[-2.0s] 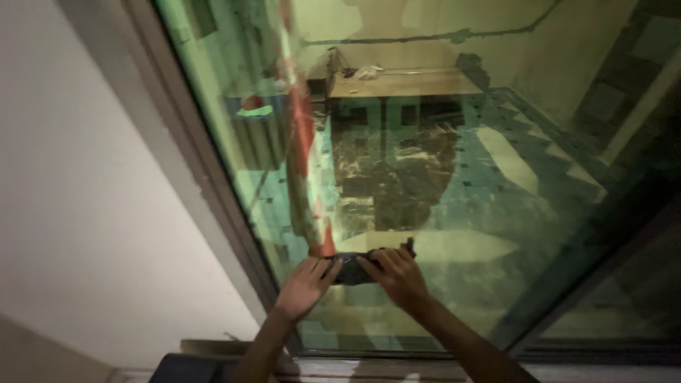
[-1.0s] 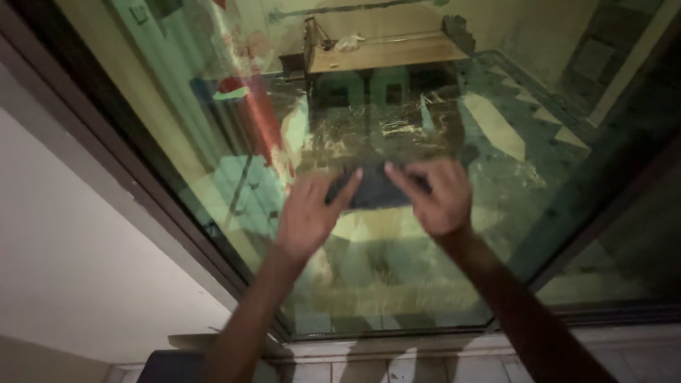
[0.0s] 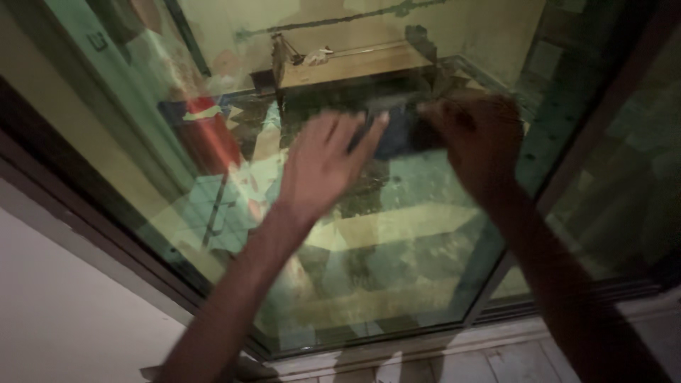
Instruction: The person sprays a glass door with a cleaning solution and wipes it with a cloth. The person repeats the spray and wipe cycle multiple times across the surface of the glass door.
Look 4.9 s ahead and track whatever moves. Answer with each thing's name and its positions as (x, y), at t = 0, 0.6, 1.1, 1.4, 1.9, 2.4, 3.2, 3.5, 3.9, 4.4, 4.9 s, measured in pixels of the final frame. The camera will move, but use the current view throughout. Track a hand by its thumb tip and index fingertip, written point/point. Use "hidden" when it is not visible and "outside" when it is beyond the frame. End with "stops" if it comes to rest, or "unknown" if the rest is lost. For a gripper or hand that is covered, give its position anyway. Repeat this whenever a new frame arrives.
dark gray cloth: (402, 130) (397, 247) (413, 264) (475, 172) (530, 115) (463, 258) (521, 172) (508, 196) (458, 277) (465, 260) (462, 219)
left hand: (352, 151)/(379, 121) (367, 255)/(379, 238) (385, 273)/(398, 255) (424, 180)/(449, 161) (484, 132)/(514, 101) (439, 266)/(451, 251) (482, 179)/(502, 162) (467, 208)/(489, 190) (438, 282)/(439, 276) (435, 269)/(435, 257) (429, 233)/(452, 210)
right hand: (431, 122)/(431, 117) (418, 241)/(410, 232) (434, 257)/(424, 247) (503, 166)/(495, 157) (560, 119)/(556, 100) (477, 255)/(481, 253) (549, 174)/(541, 156) (533, 193)/(527, 184) (483, 276)/(478, 269) (492, 265)/(485, 246) (490, 210)/(475, 202)

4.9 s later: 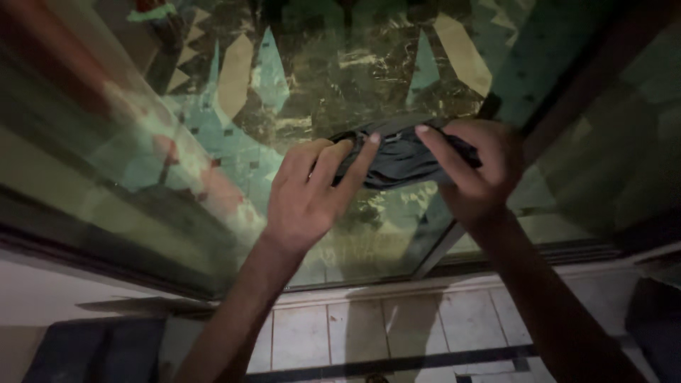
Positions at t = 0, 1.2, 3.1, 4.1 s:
dark gray cloth: (399, 155) (373, 278) (446, 152) (398, 286)
left hand: (348, 174)/(376, 138) (353, 288)/(363, 275) (396, 175)/(412, 169) (381, 295)/(388, 285)
right hand: (448, 147)/(423, 131) (394, 276)/(385, 267) (483, 143)/(482, 136) (423, 284)/(412, 275)

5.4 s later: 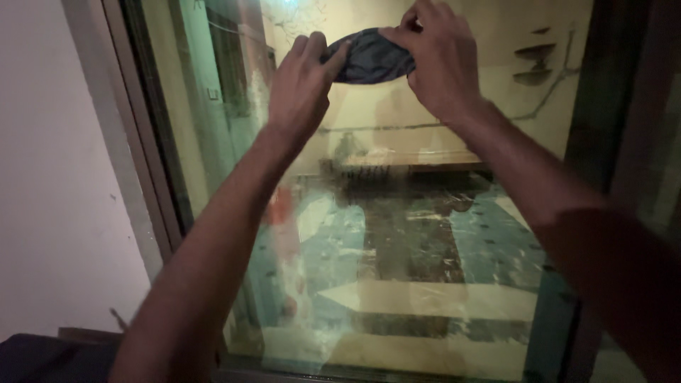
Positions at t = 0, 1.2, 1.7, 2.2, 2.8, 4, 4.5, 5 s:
dark gray cloth: (369, 57) outside (359, 341) (268, 67) (281, 223) (266, 337) (235, 235) (196, 109)
left hand: (322, 70)/(345, 39) outside/(363, 373) (331, 341)/(342, 327) (221, 68)/(237, 53) (255, 226)/(261, 212) (243, 342)/(250, 320) unknown
right hand: (417, 60)/(387, 35) outside/(389, 372) (395, 344)/(375, 323) (320, 74)/(288, 48) (320, 222)/(296, 205) (309, 334)/(284, 318) unknown

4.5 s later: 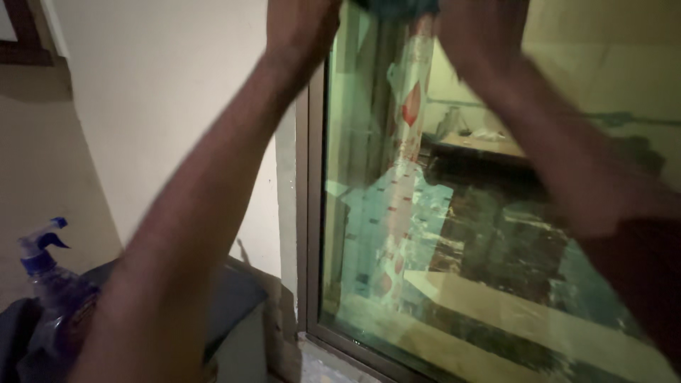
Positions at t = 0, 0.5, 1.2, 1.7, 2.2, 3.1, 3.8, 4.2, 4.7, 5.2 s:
dark gray cloth: (370, 202) (367, 69) (337, 320) (351, 269) (450, 266) (573, 377) (394, 228) (194, 98) (120, 83) (186, 163)

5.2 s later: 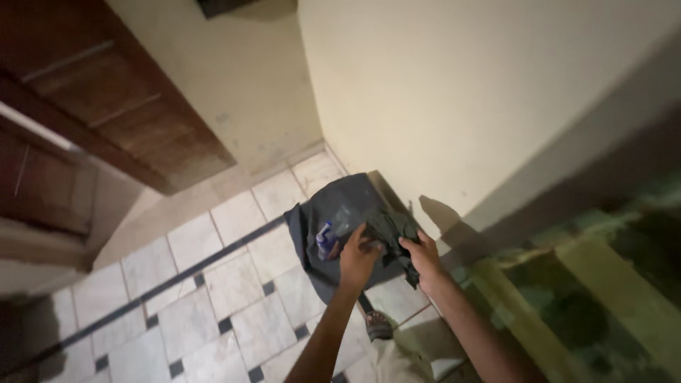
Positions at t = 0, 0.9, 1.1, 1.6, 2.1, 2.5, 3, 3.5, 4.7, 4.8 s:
dark gray cloth: (394, 234) (381, 234) (383, 235) (377, 227) (377, 227) (377, 227) hidden hidden hidden hidden
spray bottle with blue nozzle: (328, 244) (321, 250) (324, 250) (353, 248) (445, 271) (572, 376) outside outside outside outside
left hand: (378, 248)/(365, 226) (329, 238)/(312, 229) (330, 233)/(316, 229) (358, 239)/(344, 232) (452, 309)/(442, 287) outside outside outside unknown
right hand: (401, 240)/(400, 230) (387, 243)/(387, 233) (384, 244)/(400, 232) (369, 243)/(368, 224) (445, 281)/(455, 259) outside outside outside unknown

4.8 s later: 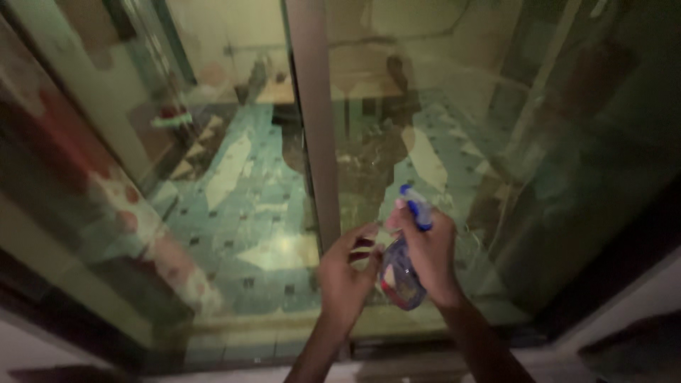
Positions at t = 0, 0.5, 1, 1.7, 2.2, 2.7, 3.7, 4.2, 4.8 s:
spray bottle with blue nozzle: (404, 257) (459, 167) (475, 143) (561, 101) outside outside outside outside (671, 242)
left hand: (381, 249)/(373, 224) (463, 223)/(444, 162) (506, 187)/(470, 121) (556, 135)/(505, 81) outside/(673, 27) outside outside outside outside/(637, 213)
right hand: (400, 204)/(395, 217) (461, 94)/(447, 104) (474, 45)/(458, 79) outside/(559, 44) outside outside outside outside outside/(655, 184)

